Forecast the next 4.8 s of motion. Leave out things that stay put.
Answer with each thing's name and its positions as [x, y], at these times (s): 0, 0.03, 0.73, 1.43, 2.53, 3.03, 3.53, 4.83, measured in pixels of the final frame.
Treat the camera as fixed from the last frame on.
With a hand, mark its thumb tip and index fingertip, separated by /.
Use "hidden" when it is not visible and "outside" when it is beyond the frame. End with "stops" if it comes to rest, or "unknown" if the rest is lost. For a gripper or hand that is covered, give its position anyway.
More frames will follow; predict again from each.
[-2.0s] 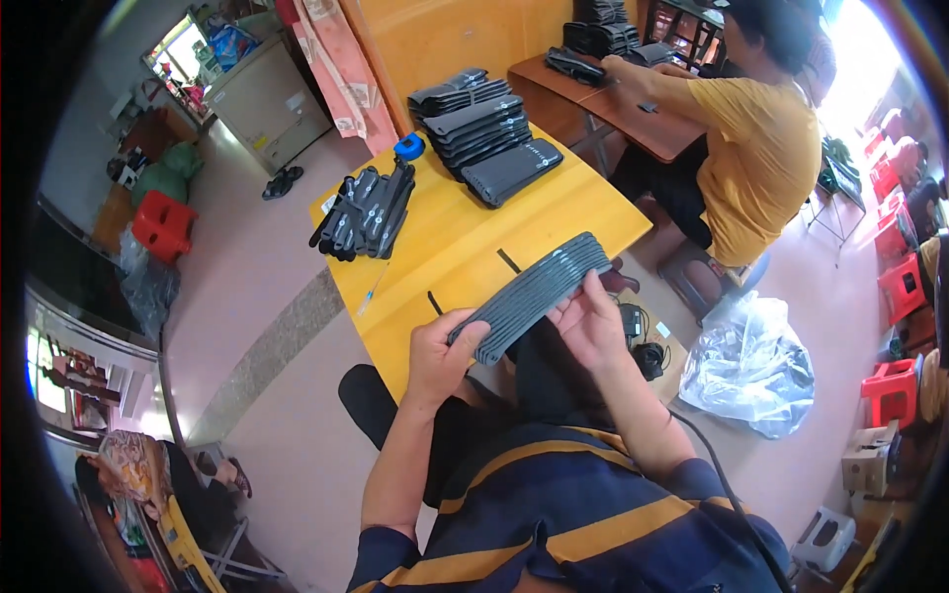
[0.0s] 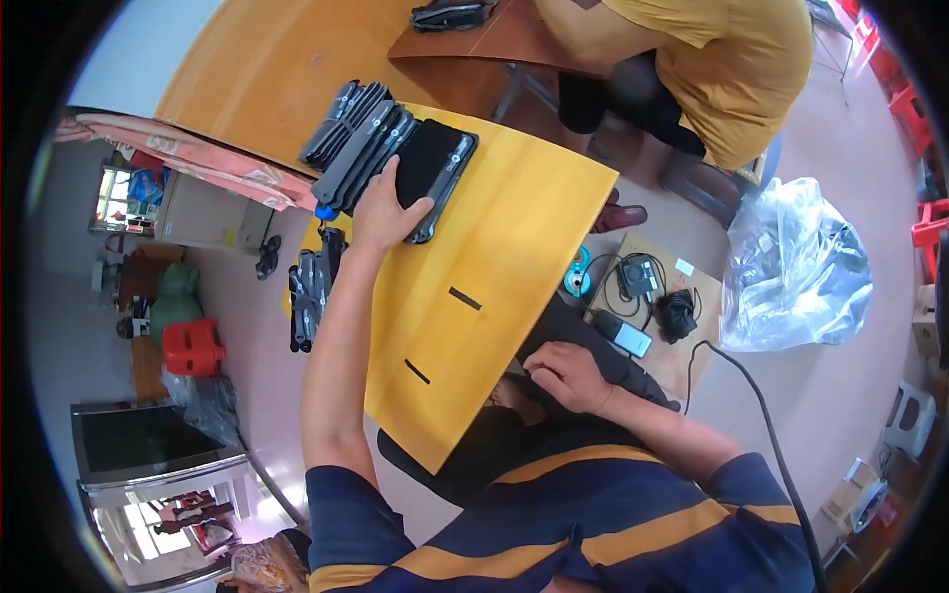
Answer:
stack of black and gray fabric pieces: [432, 172] [432, 173] [434, 171] [446, 175] [441, 179] [442, 179] stops
left hand: [427, 201]/[392, 153] [429, 203]/[394, 155] [443, 216]/[403, 170] [445, 226]/[413, 172] stops
right hand: [534, 373]/[533, 367] [534, 374]/[533, 367] [529, 378]/[529, 372] [526, 381]/[527, 374] [523, 379]/[524, 374] [522, 381]/[524, 375] [522, 381]/[525, 375] [491, 220]/[477, 206]

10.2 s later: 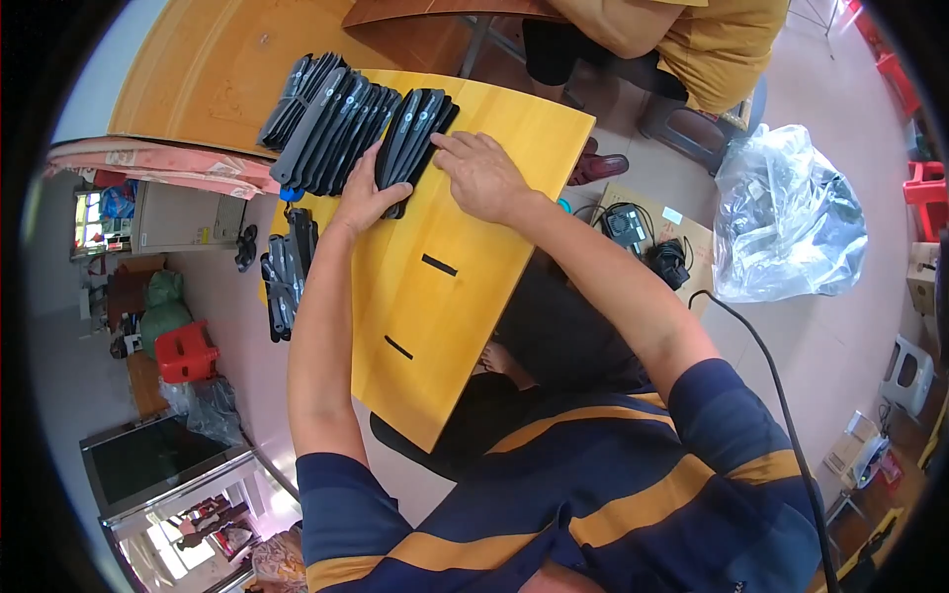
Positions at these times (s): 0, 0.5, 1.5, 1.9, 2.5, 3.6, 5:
right hand: [460, 172]/[441, 159] [460, 174]/[443, 156] [459, 168]/[434, 134] [457, 167]/[437, 138] stops

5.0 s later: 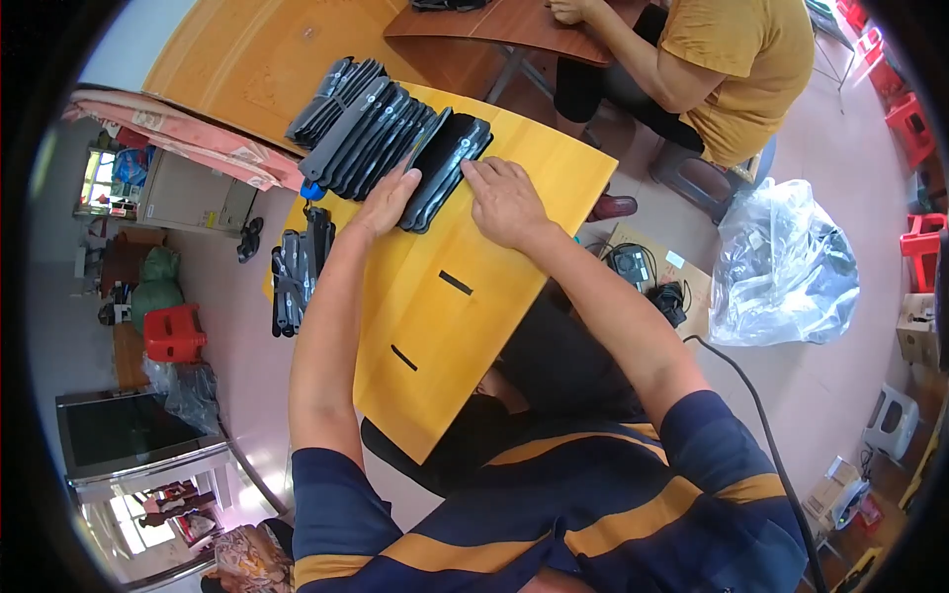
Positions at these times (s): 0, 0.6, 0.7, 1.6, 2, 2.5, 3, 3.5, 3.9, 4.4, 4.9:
left hand: [417, 169]/[410, 152] [439, 189]/[413, 151] [440, 191]/[412, 151] [446, 206]/[414, 154] [437, 197]/[412, 153] [432, 195]/[411, 155] [429, 191]/[408, 155] [429, 193]/[408, 155] [430, 193]/[411, 153] [440, 191]/[413, 155] [426, 180]/[412, 155]

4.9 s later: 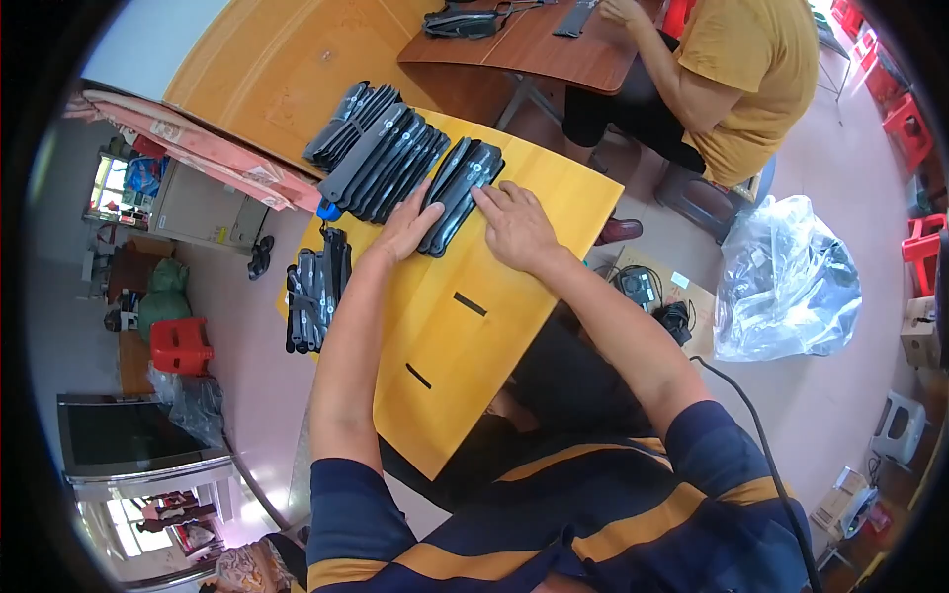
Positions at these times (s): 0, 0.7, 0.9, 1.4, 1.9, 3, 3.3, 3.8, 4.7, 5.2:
stack of black and gray fabric pieces: [458, 191] [457, 192] [458, 192] [456, 191] [460, 192] [437, 199] stops
bundle of narrow gray straps: [335, 276] [335, 276] [335, 276] [335, 276] [335, 276] [335, 276] [341, 274] [348, 273] stops
left hand: [441, 204]/[426, 180] [441, 219]/[426, 181] [440, 217]/[425, 180] [445, 217]/[425, 180] [455, 226]/[425, 179] [381, 265]/[352, 244] [344, 299]/[330, 296] [355, 314]/[345, 311] [353, 310]/[346, 303] [361, 330]/[347, 318]
right hand: [494, 219]/[478, 187] [494, 220]/[478, 184] [493, 220]/[477, 187] [491, 220]/[477, 188] [494, 220]/[481, 189] [496, 209]/[478, 183] [448, 224]/[427, 212] [389, 312]/[378, 306] [377, 338]/[362, 316] [356, 315]/[337, 317]

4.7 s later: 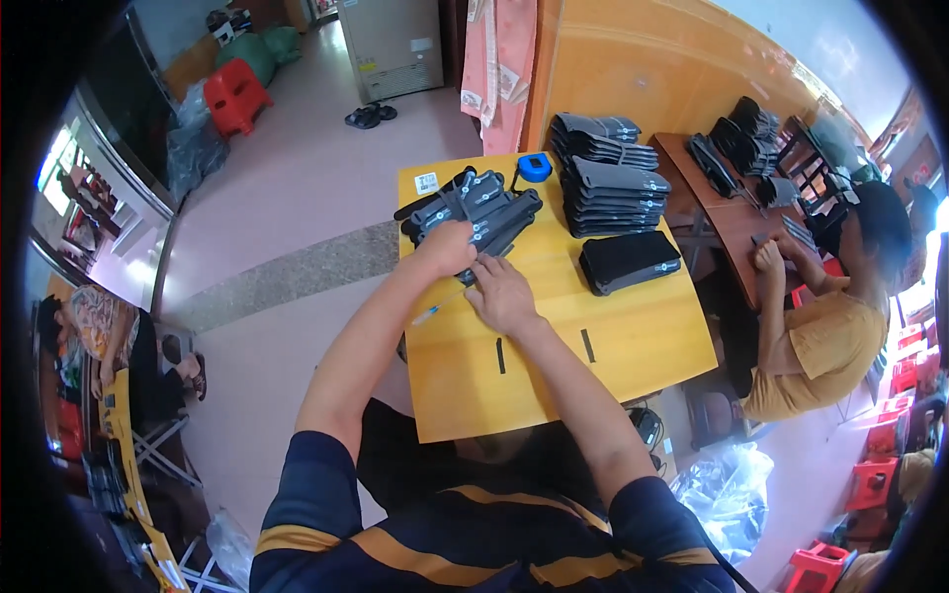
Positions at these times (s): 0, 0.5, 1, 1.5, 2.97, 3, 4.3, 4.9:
long black strap: hidden hidden hidden hidden hidden hidden [486, 212] [521, 154]
thin gray tie strip: hidden hidden hidden [473, 251] [464, 251] [464, 252] hidden [495, 277]
left hand: [469, 250]/[466, 238] [459, 270]/[459, 250] [466, 269]/[458, 255] [465, 264]/[461, 256] [470, 260]/[464, 260] [468, 259]/[462, 258] [467, 265]/[442, 226] [467, 264]/[441, 227]
right hand: [469, 291]/[473, 262] [478, 259]/[467, 244] [476, 260]/[465, 241] [472, 260]/[468, 245] [469, 252]/[470, 247] [468, 251]/[470, 246] [481, 211]/[484, 208] [541, 105]/[547, 104]

